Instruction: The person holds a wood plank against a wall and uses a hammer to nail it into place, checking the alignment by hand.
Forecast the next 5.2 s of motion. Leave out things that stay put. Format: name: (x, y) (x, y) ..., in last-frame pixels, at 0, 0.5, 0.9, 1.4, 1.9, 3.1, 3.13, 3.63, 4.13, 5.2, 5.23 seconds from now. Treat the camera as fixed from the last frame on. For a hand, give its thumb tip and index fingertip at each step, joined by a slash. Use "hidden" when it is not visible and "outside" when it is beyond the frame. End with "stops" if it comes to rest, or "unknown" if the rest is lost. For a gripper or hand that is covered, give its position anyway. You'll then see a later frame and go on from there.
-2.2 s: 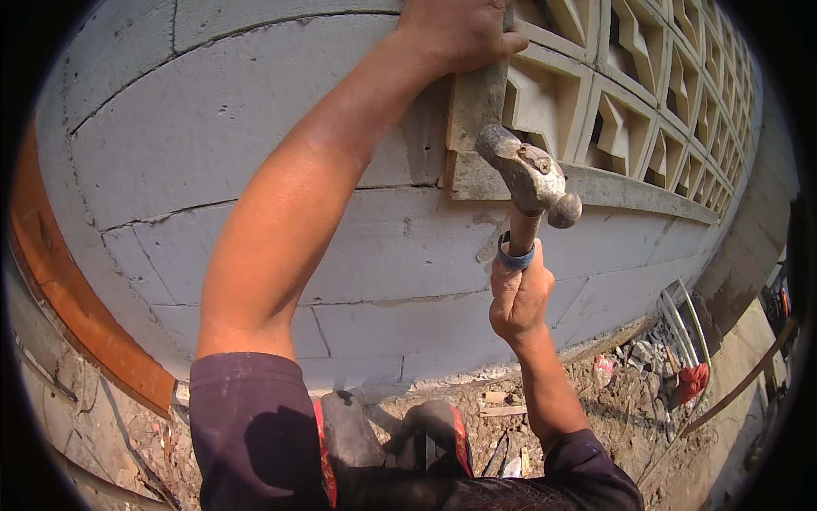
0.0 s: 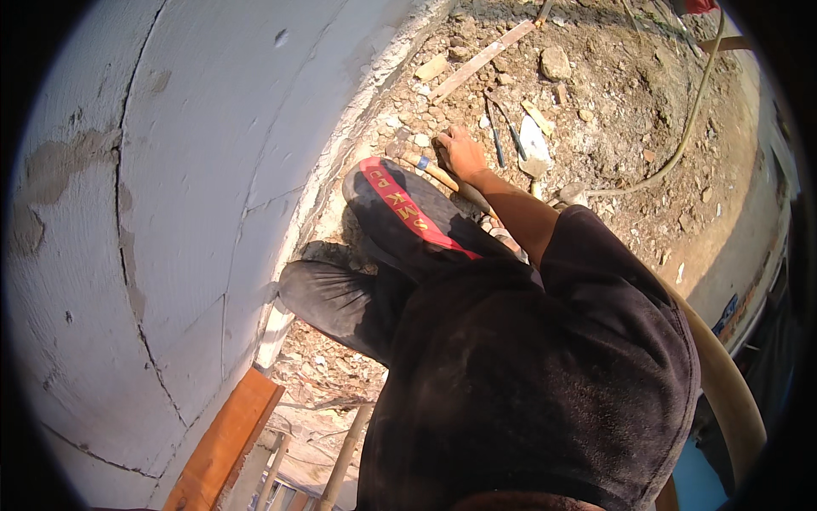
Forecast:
ball-peen hammer with blue band: (437, 174) (437, 174) (437, 174) (437, 174) (437, 174) (437, 174) (437, 174) (437, 174) (437, 174) (381, 85) (376, 58)
right hand: (444, 149)/(440, 143) (442, 158)/(444, 159) (438, 158)/(438, 155) (452, 119)/(456, 118) unknown

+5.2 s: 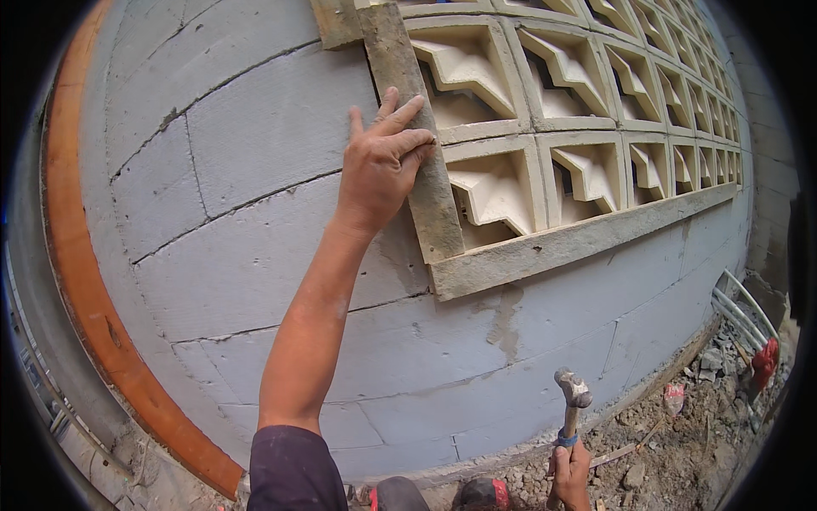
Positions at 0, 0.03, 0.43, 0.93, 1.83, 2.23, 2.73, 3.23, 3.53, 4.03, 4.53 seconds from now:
ball-peen hammer with blue band: (569, 422) (581, 407) (530, 213) (491, 198) (533, 193) (528, 219) (497, 187) (490, 199) (497, 196) (593, 336) (573, 491)
left hand: (430, 149)/(431, 138) (436, 147)/(437, 137) (435, 143)/(440, 135) (437, 143)/(441, 134) (428, 182)/(428, 101) unknown
right hand: (559, 448)/(555, 443) (566, 437)/(563, 430) (536, 272)/(541, 263) (507, 241)/(519, 239) (523, 243)/(527, 225) (512, 251)/(520, 240) (505, 238)/(515, 232) (505, 233)/(517, 232) (502, 234)/(516, 235) (570, 370)/(564, 361) (566, 504)/(568, 505)

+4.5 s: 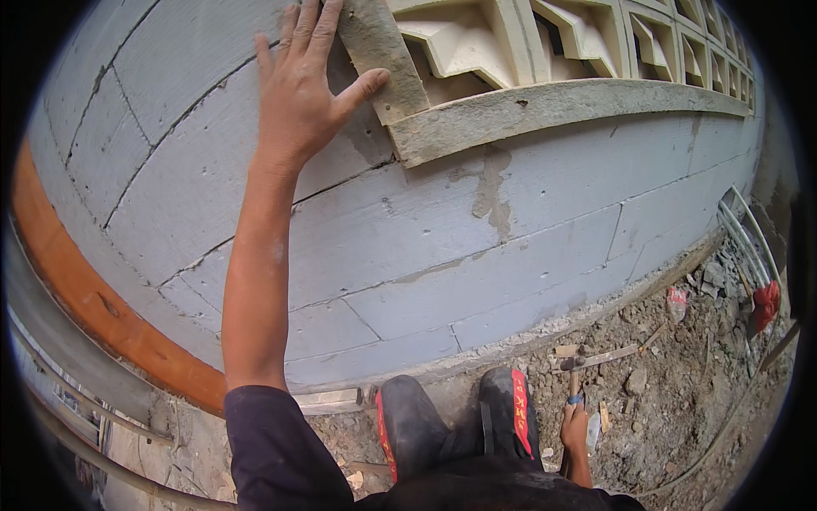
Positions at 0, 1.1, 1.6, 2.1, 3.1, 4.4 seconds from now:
ball-peen hammer with blue band: (574, 390) (569, 404) hidden hidden (619, 456) (609, 473)
left hand: (379, 69)/outside (401, 178)/(323, 120) (382, 182)/(317, 133) (288, 122)/(234, 89) outside outside
right hand: (567, 405)/(570, 406) (562, 413)/(565, 419) (530, 410)/(536, 412) (528, 417)/(533, 417) (620, 473)/(617, 485) (612, 485)/(610, 496)

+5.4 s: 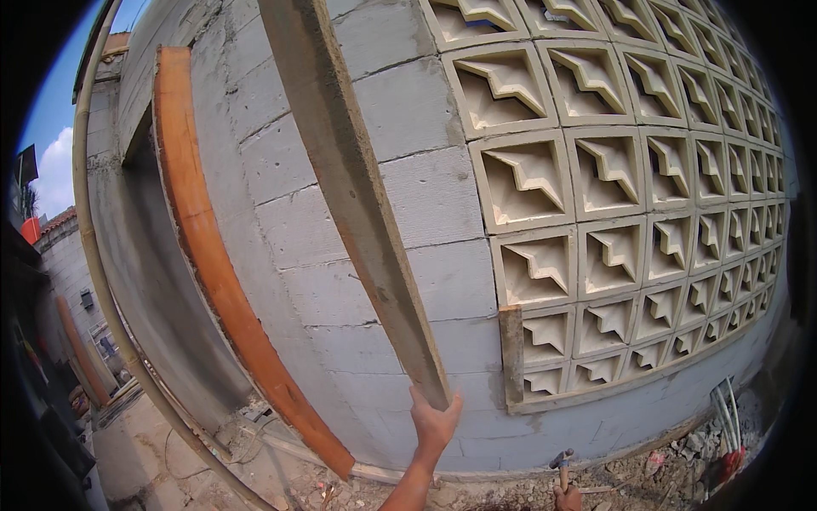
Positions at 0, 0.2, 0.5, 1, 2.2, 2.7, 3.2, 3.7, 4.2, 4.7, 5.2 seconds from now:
ball-peen hammer with blue band: (564, 479) (563, 397) (474, 237) (447, 327) (469, 453) (416, 417) (375, 441) (395, 419) (472, 489) (441, 508) (461, 502)
long wooden plank: (347, 179) (354, 180) (370, 201) (405, 276) (358, 429) (343, 434) (324, 426) (321, 426) (338, 445) (351, 448) (347, 452)
left hand: (456, 394)/(425, 383) (457, 417)/(429, 410) (457, 439)/(435, 435) (468, 491)/(454, 469) (314, 426)/(304, 389) (287, 370)/(291, 362) (278, 372)/(279, 366) (278, 372)/(278, 367) (280, 391)/(281, 381) (284, 390)/(287, 380) (273, 397)/(274, 388)
right hand: (555, 485)/(558, 489) (550, 419)/(552, 422) (452, 270)/(465, 264) (418, 344)/(426, 338) (457, 457)/(460, 455) (400, 424)/(404, 421) (373, 436)/(379, 438) (375, 425)/(378, 432) (463, 492)/(472, 499) (446, 508)/(455, 510) (451, 503)/(459, 506)

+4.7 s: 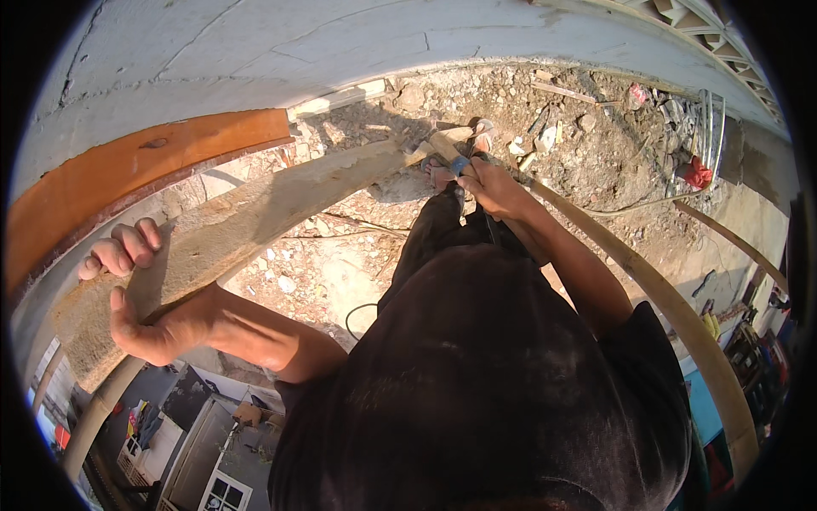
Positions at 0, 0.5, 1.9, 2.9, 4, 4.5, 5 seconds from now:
ball-peen hammer with blue band: (460, 166) (484, 148) (478, 139) (544, 176) (542, 265) (504, 216) (481, 165)
long wooden plank: (294, 198) (293, 208) (337, 152) (302, 157) (285, 179) (293, 162) (321, 165)
left hand: (120, 307)/(101, 268) (131, 315)/(114, 288) (255, 180)/(239, 161) (258, 161)/(243, 143) (294, 156)/(292, 152) (262, 155)/(260, 140) (255, 173)/(247, 152)
right hand: (470, 168)/(478, 163) (472, 156)/(479, 153) (481, 138)/(485, 150) (539, 180)/(537, 187) (537, 268)/(535, 275) (497, 220)/(497, 230) (470, 173)/(472, 183)

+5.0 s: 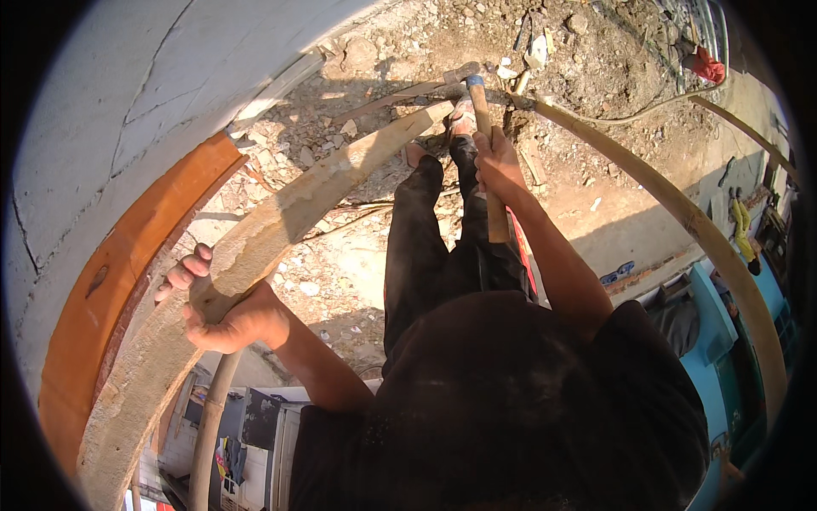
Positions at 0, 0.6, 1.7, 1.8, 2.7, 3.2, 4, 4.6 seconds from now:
ball-peen hammer with blue band: (483, 121) (476, 122) (451, 143) (460, 131) (506, 98) (558, 176) (556, 91) (493, 60)
long wooden plank: (262, 240) (276, 236) (267, 260) (269, 266) (282, 270) (299, 250) (391, 74) (418, 64)
left hand: (185, 314)/(164, 282) (192, 322)/(174, 294) (210, 335)/(190, 312) (209, 336)/(189, 313) (229, 347)/(205, 324) (212, 393)/(179, 359) (298, 164)/(299, 147) (393, 97)/(376, 82)
right hand: (471, 137)/(477, 147) (476, 124)/(481, 133) (454, 144)/(462, 153) (455, 144)/(463, 153) (498, 100)/(499, 108) (552, 179)/(549, 189) (552, 104)/(554, 108) (491, 76)/(499, 74)

